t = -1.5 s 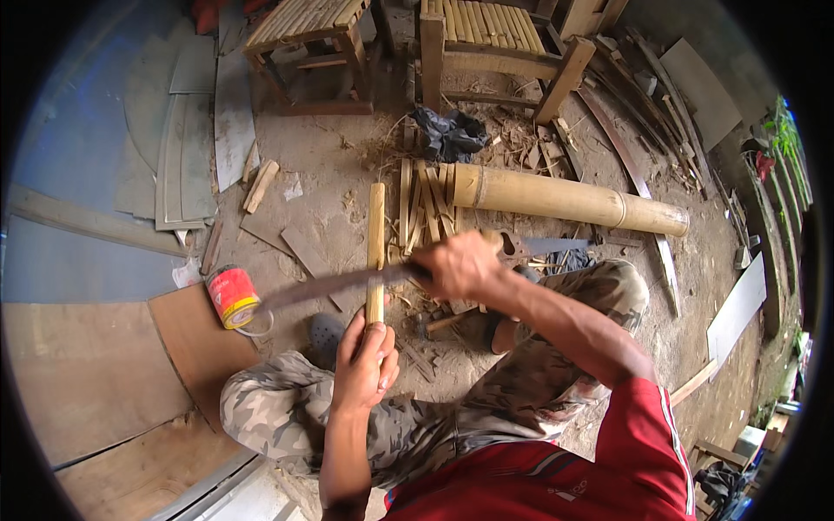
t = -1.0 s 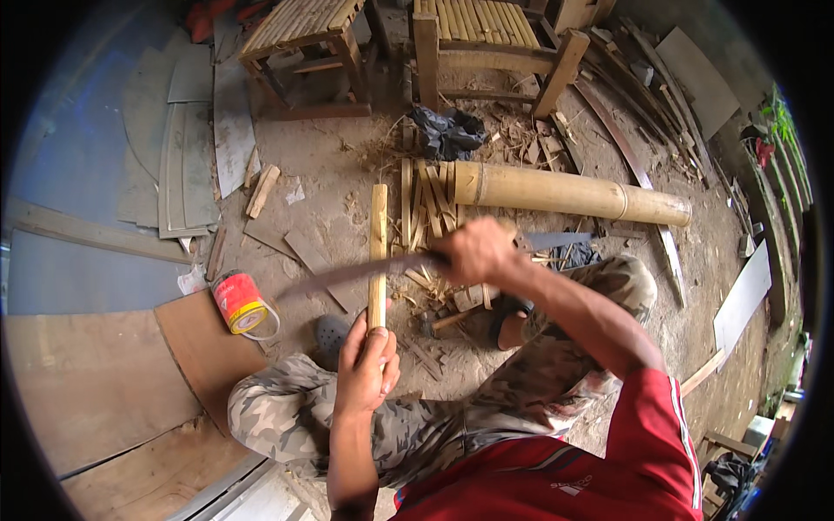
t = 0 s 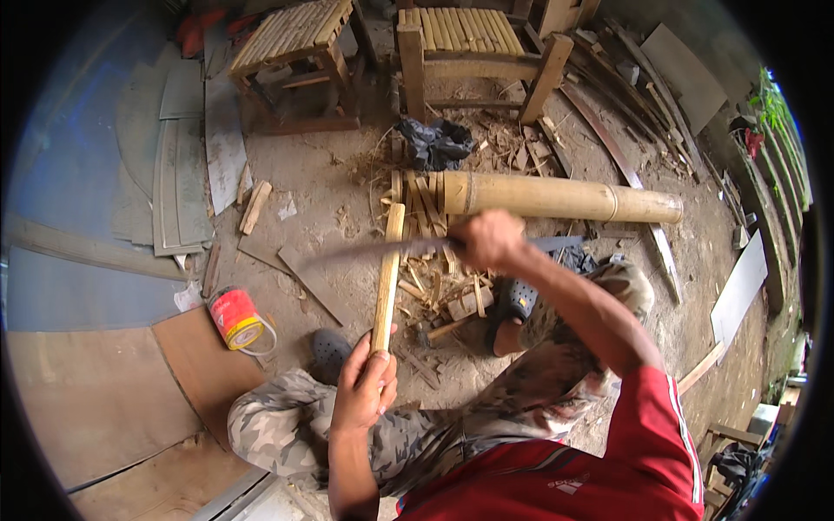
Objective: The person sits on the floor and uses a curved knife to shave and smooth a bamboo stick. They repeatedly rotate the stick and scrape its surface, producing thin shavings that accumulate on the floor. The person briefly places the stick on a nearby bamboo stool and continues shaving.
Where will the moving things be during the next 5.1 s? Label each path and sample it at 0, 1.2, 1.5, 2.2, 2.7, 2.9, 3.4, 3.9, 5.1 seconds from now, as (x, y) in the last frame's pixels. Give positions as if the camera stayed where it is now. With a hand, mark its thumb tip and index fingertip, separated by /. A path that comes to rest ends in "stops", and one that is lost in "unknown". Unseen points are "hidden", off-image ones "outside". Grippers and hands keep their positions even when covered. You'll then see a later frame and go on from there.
curved machete knife: (401, 246) (388, 264) (388, 274) (390, 295) (396, 264) (401, 222) (436, 157) (449, 175) (385, 332)
thin flat bamboo stick: (387, 292) (380, 282) (384, 274) (385, 276) (388, 287) (388, 287) (392, 277) (417, 291) (373, 286)
left hand: (383, 350)/(392, 325) (398, 345)/(379, 309) (398, 337)/(381, 303) (397, 345)/(380, 310) (392, 351)/(377, 316) (391, 354)/(379, 319) (390, 351)/(378, 318) (393, 343)/(415, 336) (375, 342)/(370, 317)
right hand: (451, 248)/(454, 247) (435, 260)/(443, 262) (436, 263)/(443, 260) (429, 276)/(443, 273) (436, 254)/(446, 258) (444, 233)/(451, 237) (451, 201)/(458, 212) (428, 221)/(429, 236) (433, 311)/(433, 303)

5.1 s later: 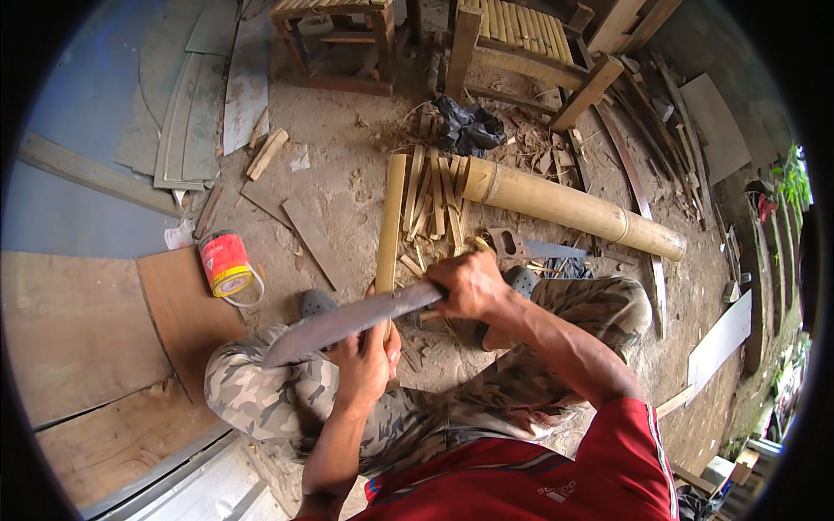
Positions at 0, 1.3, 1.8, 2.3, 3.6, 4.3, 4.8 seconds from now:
curved machete knife: (386, 303) (414, 236) (407, 230) (443, 159) (434, 194) (413, 242) (454, 173)
thin flat bamboo stick: (387, 253) (383, 261) (391, 261) (377, 254) (384, 272) (398, 280) (386, 270)
left hand: (380, 311)/(376, 285) (371, 306)/(376, 283) (375, 314)/(382, 291) (370, 319)/(367, 289) (381, 341)/(376, 312) (387, 343)/(380, 313) (378, 342)/(378, 314)
right hand: (438, 290)/(440, 282) (455, 235)/(466, 243) (453, 238)/(454, 240) (473, 215)/(474, 220) (476, 219)/(483, 229) (453, 254)/(464, 262) (489, 211)/(490, 221)

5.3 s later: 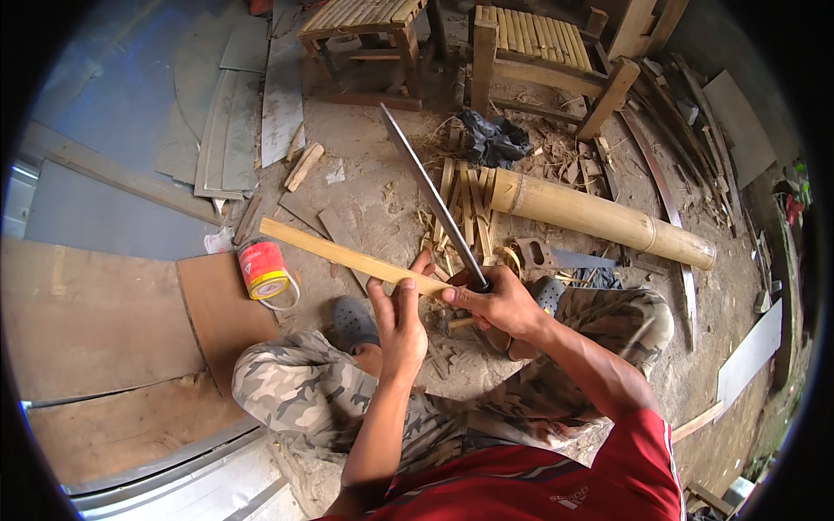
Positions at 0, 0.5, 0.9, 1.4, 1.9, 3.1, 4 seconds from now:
curved machete knife: (443, 219) (543, 184) (509, 166) (444, 233) (427, 267) (423, 266) (501, 165)
thin flat bamboo stick: (361, 262) (451, 316) (448, 266) (432, 283) (422, 279) (423, 283) (422, 294)
left hand: (405, 280)/(398, 262) (385, 310)/(437, 300) (442, 326)/(452, 310) (429, 339)/(428, 333) (422, 331)/(418, 329) (410, 333)/(413, 306) (396, 353)/(410, 330)
right hand: (445, 294)/(453, 299) (512, 214)/(514, 232) (499, 233)/(506, 248) (491, 248)/(494, 254) (475, 277)/(481, 285) (473, 281)/(479, 274) (531, 209)/(532, 219)

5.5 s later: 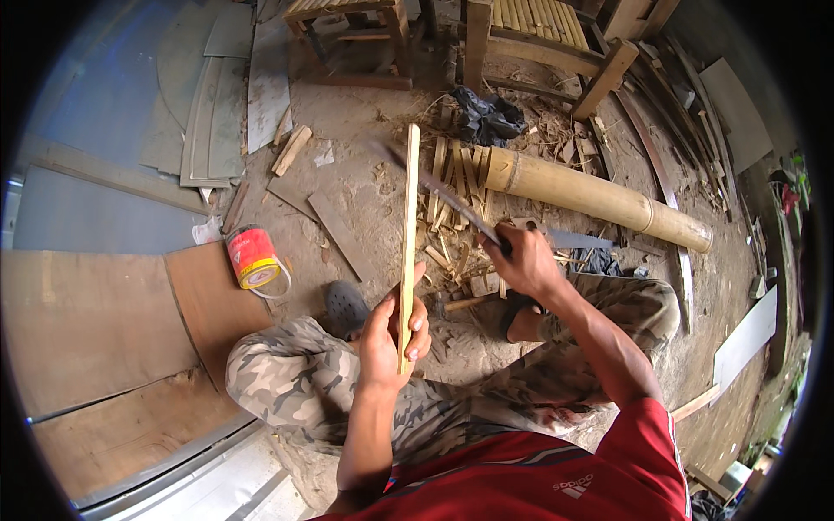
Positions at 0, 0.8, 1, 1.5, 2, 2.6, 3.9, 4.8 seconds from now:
curved machete knife: (453, 201) (392, 328) (404, 292) (410, 262) (407, 298) (418, 251) (434, 227) (468, 195)
thin flat bamboo stick: (409, 245) (411, 252) (412, 258) (406, 260) (408, 264) (410, 273) (416, 282) (414, 284)
left hand: (387, 291)/(416, 268) (404, 290)/(413, 264) (397, 289)/(411, 269) (388, 295)/(406, 279) (395, 294)/(406, 271) (391, 305)/(412, 303) (395, 311)/(411, 285) (393, 312)/(416, 286)
right hand: (487, 245)/(499, 249) (437, 334)/(466, 309) (441, 322)/(470, 302) (446, 303)/(470, 291) (447, 299)/(469, 287) (452, 270)/(469, 258) (457, 253)/(472, 245) (489, 223)/(502, 231)

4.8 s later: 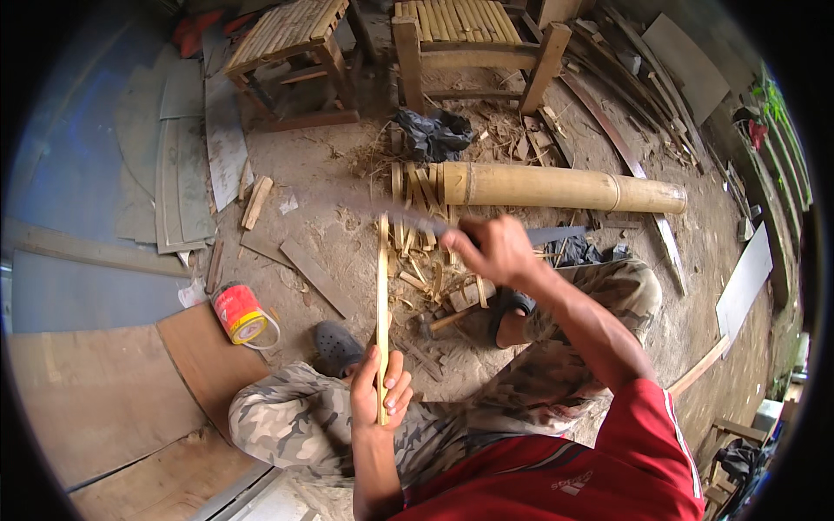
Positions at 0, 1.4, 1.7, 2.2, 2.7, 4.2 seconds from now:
curved machete knife: (420, 221) (406, 244) (400, 262) (409, 202) (395, 265) (398, 244)
left hand: (367, 347)/(387, 317) (380, 356)/(390, 327) (378, 358)/(389, 329) (371, 353)/(385, 328) (381, 357)/(389, 335) (384, 353)/(383, 327)
right hand: (442, 245)/(462, 248) (431, 271)/(444, 257) (427, 282)/(446, 265) (444, 229)/(467, 240) (424, 295)/(448, 279) (433, 265)/(454, 262)

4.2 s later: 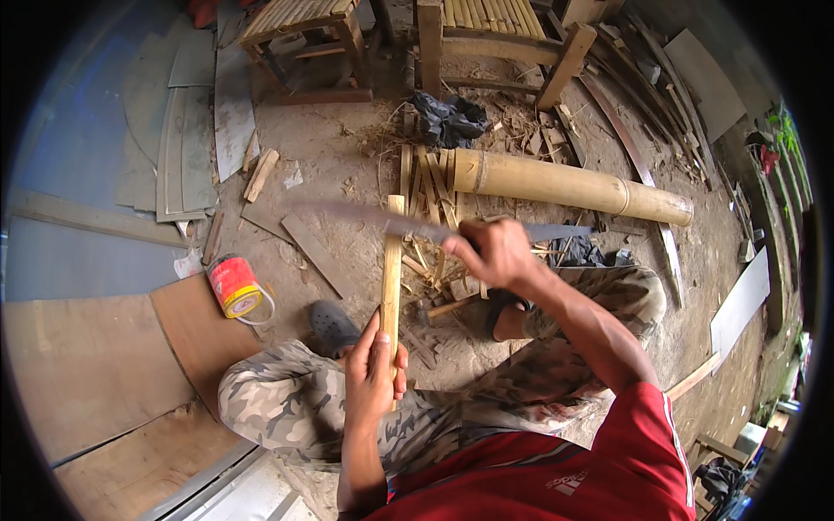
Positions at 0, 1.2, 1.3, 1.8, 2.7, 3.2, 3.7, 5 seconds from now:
curved machete knife: (407, 225) (445, 147) (453, 143) (384, 315) (394, 283) (453, 172) (409, 227) (468, 159)
thin flat bamboo stick: (391, 297) (419, 295) (419, 294) (390, 297) (398, 300) (393, 293) (325, 288) (437, 267)
left hand: (384, 336)/(384, 309) (411, 345)/(404, 315) (409, 345)/(404, 316) (386, 333)/(386, 309) (396, 342)/(392, 314) (384, 341)/(388, 316) (361, 294)/(345, 277) (406, 324)/(428, 294)
right hand: (443, 249)/(461, 249) (441, 218)/(444, 213) (449, 211)/(449, 206) (434, 298)/(444, 293) (440, 255)/(446, 257) (472, 200)/(479, 213) (427, 298)/(436, 299) (463, 237)/(473, 252)

